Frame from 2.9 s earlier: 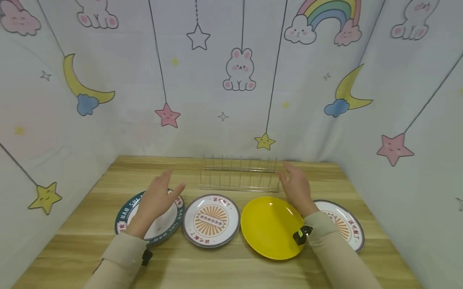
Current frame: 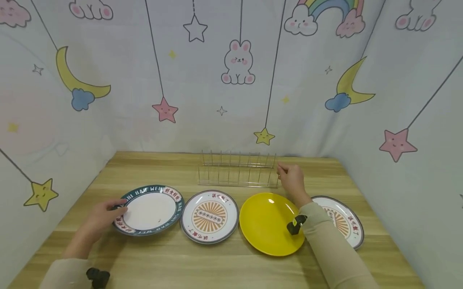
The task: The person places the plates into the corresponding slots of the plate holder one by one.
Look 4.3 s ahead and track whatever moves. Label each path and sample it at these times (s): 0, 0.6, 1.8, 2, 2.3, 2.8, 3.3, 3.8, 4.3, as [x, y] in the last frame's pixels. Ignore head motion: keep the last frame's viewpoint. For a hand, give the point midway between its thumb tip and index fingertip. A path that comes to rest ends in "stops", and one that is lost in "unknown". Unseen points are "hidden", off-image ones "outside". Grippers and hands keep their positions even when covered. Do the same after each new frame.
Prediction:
white plate with teal lettered rim: [148, 210] [149, 201] [142, 180] [144, 173] [153, 168] [166, 159] [178, 157] [185, 155] [191, 151]
left hand: [125, 203] [121, 196] [110, 174] [111, 167] [119, 158] [135, 145] [153, 144] [162, 143] [171, 145]

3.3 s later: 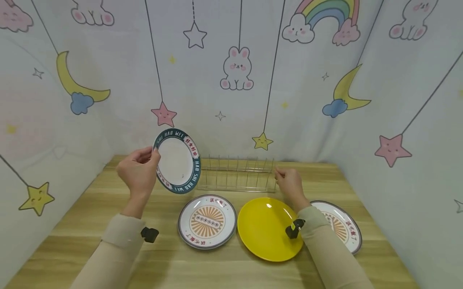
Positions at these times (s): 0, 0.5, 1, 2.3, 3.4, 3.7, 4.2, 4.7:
white plate with teal lettered rim: [176, 161] [184, 159] [189, 155] [197, 152] [201, 160] stops
left hand: [152, 147] [161, 147] [170, 148] [186, 153] [192, 157] [194, 158] [194, 159] [194, 164]

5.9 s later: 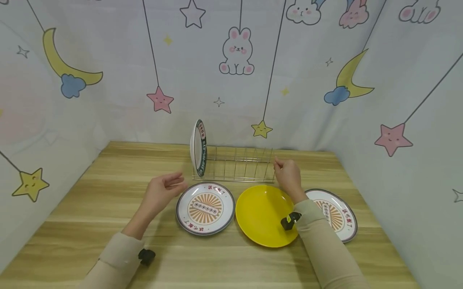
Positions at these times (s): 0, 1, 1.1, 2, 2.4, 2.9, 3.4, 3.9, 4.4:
left hand: [182, 179] [183, 188] [183, 189] [184, 194] [185, 195] [187, 198] [188, 198] [188, 194] [186, 190]

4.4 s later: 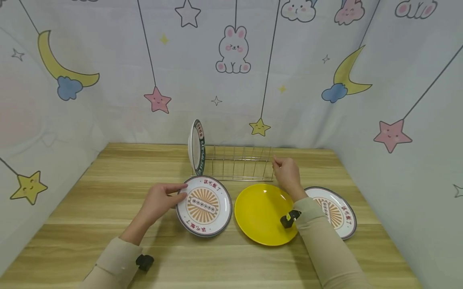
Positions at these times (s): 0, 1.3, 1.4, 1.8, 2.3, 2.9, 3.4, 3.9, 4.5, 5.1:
white plate with orange sunburst: [203, 206] [197, 200] [196, 198] [194, 189] [195, 181] [195, 167] [195, 159] [196, 157] [200, 151] [203, 156]
left hand: [184, 190] [177, 177] [177, 176] [174, 170] [174, 162] [176, 150] [178, 143] [181, 142] [187, 145] [193, 153]

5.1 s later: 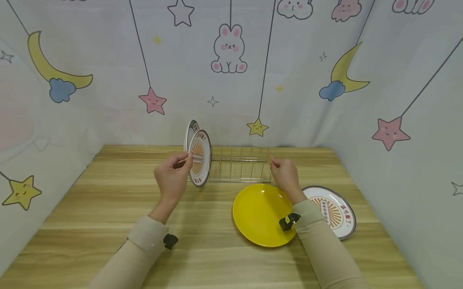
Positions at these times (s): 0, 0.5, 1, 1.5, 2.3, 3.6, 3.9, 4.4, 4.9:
left hand: [188, 155] [190, 156] [191, 157] [193, 162] [191, 168] [206, 183] [210, 187] [216, 192] [220, 198]

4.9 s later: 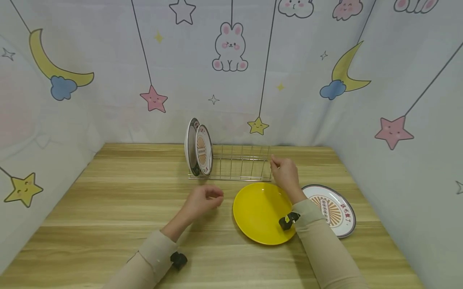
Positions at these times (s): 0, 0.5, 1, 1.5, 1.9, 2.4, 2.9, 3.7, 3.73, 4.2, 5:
yellow plate: [264, 214] [264, 214] [264, 214] [264, 214] [264, 214] [265, 211] [266, 211] [255, 207] [254, 206] [247, 205] [240, 200]
left hand: [220, 196] [223, 200] [228, 202] [233, 204] [235, 205] [239, 204] [241, 205] [230, 199] [230, 199] [222, 197] [216, 189]

